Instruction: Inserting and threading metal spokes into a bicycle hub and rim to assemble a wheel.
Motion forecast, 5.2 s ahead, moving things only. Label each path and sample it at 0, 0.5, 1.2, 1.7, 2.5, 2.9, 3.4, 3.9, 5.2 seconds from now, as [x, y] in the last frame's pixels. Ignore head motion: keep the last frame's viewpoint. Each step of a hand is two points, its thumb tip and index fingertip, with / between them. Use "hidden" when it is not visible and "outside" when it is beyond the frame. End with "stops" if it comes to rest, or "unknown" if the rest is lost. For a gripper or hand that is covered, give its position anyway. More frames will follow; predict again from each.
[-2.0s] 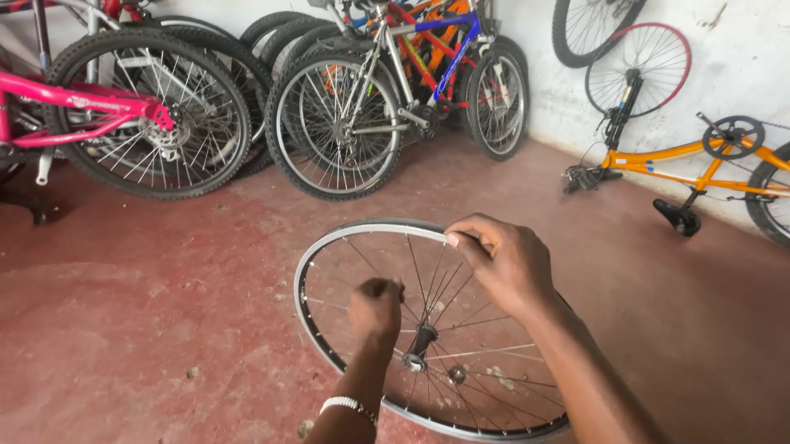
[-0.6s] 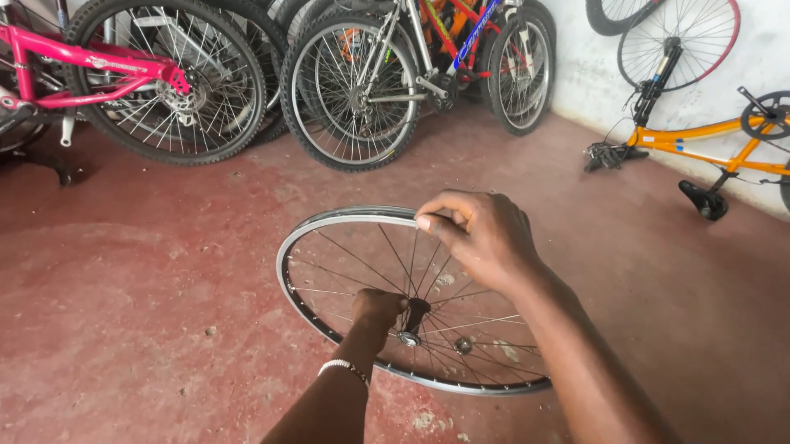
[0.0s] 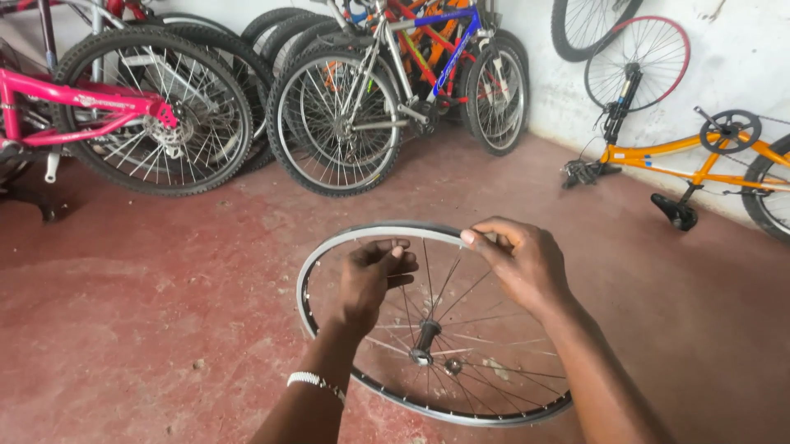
silver spoked bicycle wheel: [432, 331] [426, 323] [408, 320] [379, 307] [366, 301] [370, 302] [370, 303] [376, 306] [376, 312]
left hand: [400, 250]/[406, 245] [422, 244]/[424, 244] [427, 244]/[425, 244] [416, 239]/[410, 236] [384, 217]/[410, 234] [398, 225]/[417, 234] [416, 233]/[433, 237] [440, 236]/[450, 247] [433, 241]/[439, 256]
right hand: [472, 237]/[469, 232] [492, 235]/[489, 232] [510, 239]/[511, 242] [505, 257]/[495, 240] [471, 244]/[468, 240] [448, 233]/[453, 231] [434, 234]/[446, 242] [465, 245]/[471, 239] [464, 244]/[472, 237]

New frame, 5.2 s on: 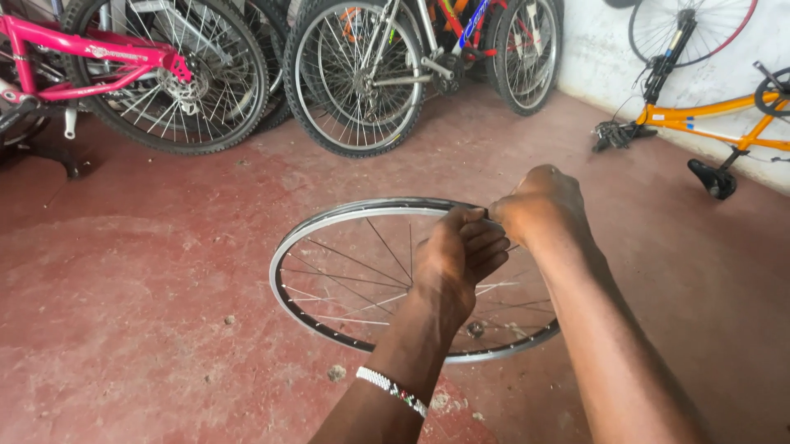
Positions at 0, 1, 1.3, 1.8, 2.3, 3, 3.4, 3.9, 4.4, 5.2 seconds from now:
left hand: [483, 212]/[488, 228] [458, 215]/[462, 212] [458, 213]/[462, 207] [461, 220]/[464, 213] [462, 222]/[470, 210] [459, 224]/[466, 211] [459, 222]/[465, 212] [466, 214]/[460, 209] [463, 209]/[458, 206] [460, 207]/[451, 204]
right hand: [513, 215]/[519, 207] [471, 212]/[468, 203] [478, 212]/[469, 201] [475, 213]/[466, 201] [470, 215]/[463, 203] stops

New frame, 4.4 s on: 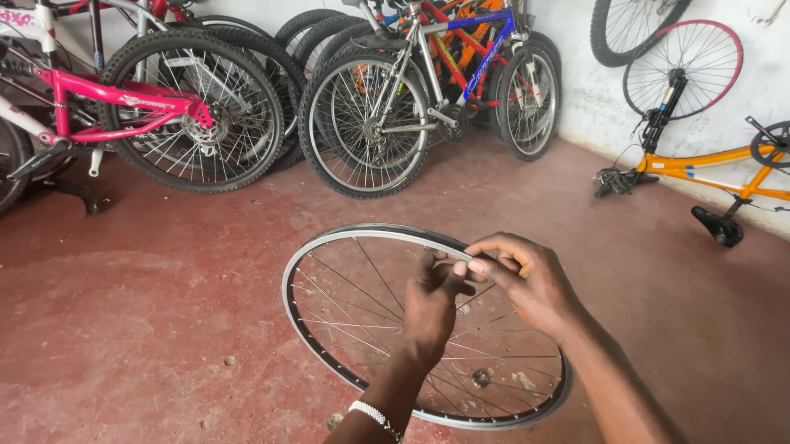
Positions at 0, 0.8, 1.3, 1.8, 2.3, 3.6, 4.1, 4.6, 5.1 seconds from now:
silver spoked bicycle wheel: [426, 329] [425, 329] [423, 328] [408, 318] [410, 320] [419, 325] stops
left hand: [466, 263]/[461, 258] [463, 261]/[455, 256] [457, 253]/[463, 255] [439, 250]/[431, 244] [451, 252]/[441, 251] [448, 254]/[443, 253] [451, 255]/[445, 249] [443, 251]/[452, 259] [451, 249]/[446, 246]
right hand: [476, 266]/[466, 254] [471, 263]/[465, 251] [469, 262]/[480, 253] [488, 273]/[463, 275] [469, 257]/[461, 246] [465, 254]/[450, 243] [467, 257]/[455, 246] stops

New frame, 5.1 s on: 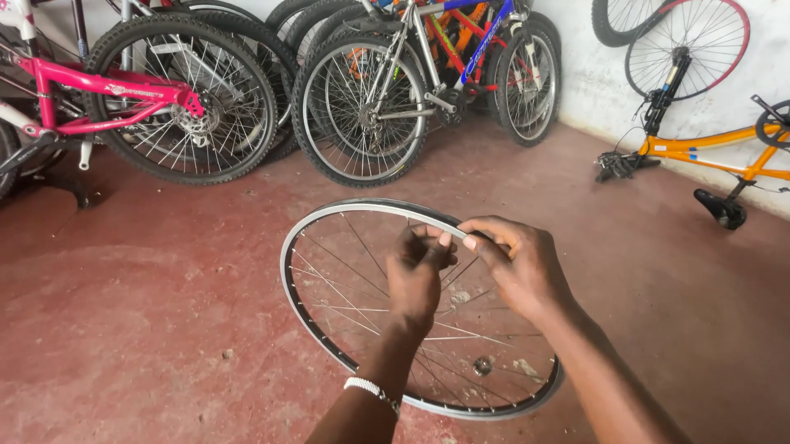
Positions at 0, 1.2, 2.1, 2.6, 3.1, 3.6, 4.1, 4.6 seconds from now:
left hand: [451, 234]/[445, 232] [456, 228]/[463, 233] [458, 231]/[458, 231] [458, 231]/[455, 232] [461, 232]/[449, 228] [453, 231]/[456, 230] [454, 231]/[441, 232] [445, 230]/[458, 238]

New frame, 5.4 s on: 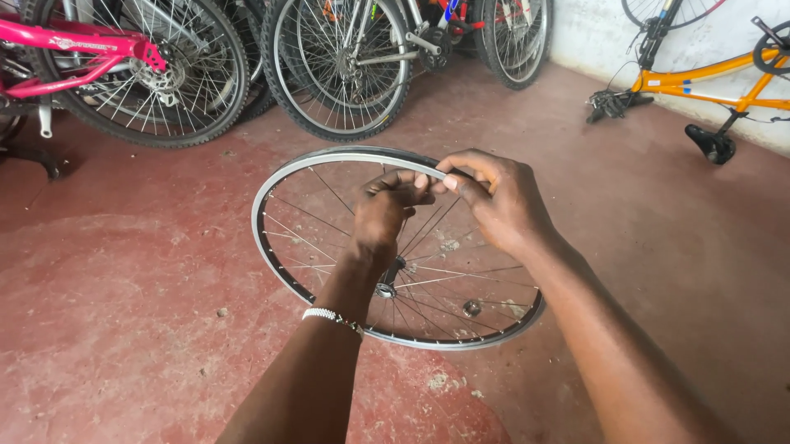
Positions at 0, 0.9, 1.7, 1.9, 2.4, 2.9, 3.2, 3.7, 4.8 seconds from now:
silver spoked bicycle wheel: [399, 253] [415, 259] [424, 270] [424, 275] [410, 300] [392, 296] [383, 285] [395, 275] [389, 275]
left hand: [433, 179]/[435, 180] [410, 283]/[405, 275] [365, 199]/[375, 203] [356, 195]/[366, 202] [396, 197]/[415, 234] [361, 193]/[395, 223] [359, 193]/[386, 205] [356, 178]/[411, 195] [413, 182]/[444, 187]
right hand: [452, 177]/[438, 168] [503, 190]/[494, 180] [531, 192]/[521, 187] [538, 196]/[527, 192] [557, 223]/[558, 229] [492, 258]/[469, 249] [471, 179]/[459, 209] [484, 164]/[474, 160] [458, 172]/[459, 160]

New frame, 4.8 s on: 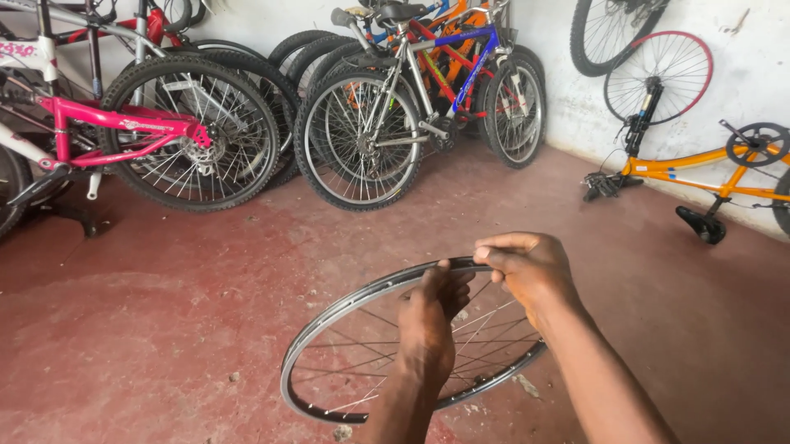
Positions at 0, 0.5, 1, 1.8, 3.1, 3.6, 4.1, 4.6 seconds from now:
silver spoked bicycle wheel: [417, 342] [423, 339] [422, 340] [427, 341] [430, 349] [434, 344] [433, 341] [424, 336]
left hand: [440, 263]/[465, 267] [449, 265]/[471, 272] [456, 264]/[475, 271] [460, 266]/[477, 271] [478, 277]/[489, 279] [468, 273]/[483, 272] [470, 283]/[478, 279] [455, 286]/[460, 273]
right hand: [476, 255]/[476, 244] [475, 252]/[484, 258] [491, 258]/[491, 264] [486, 260]/[498, 261] [497, 269]/[521, 270] [491, 270]/[504, 269] [485, 274]/[481, 267] [479, 269]/[465, 260]

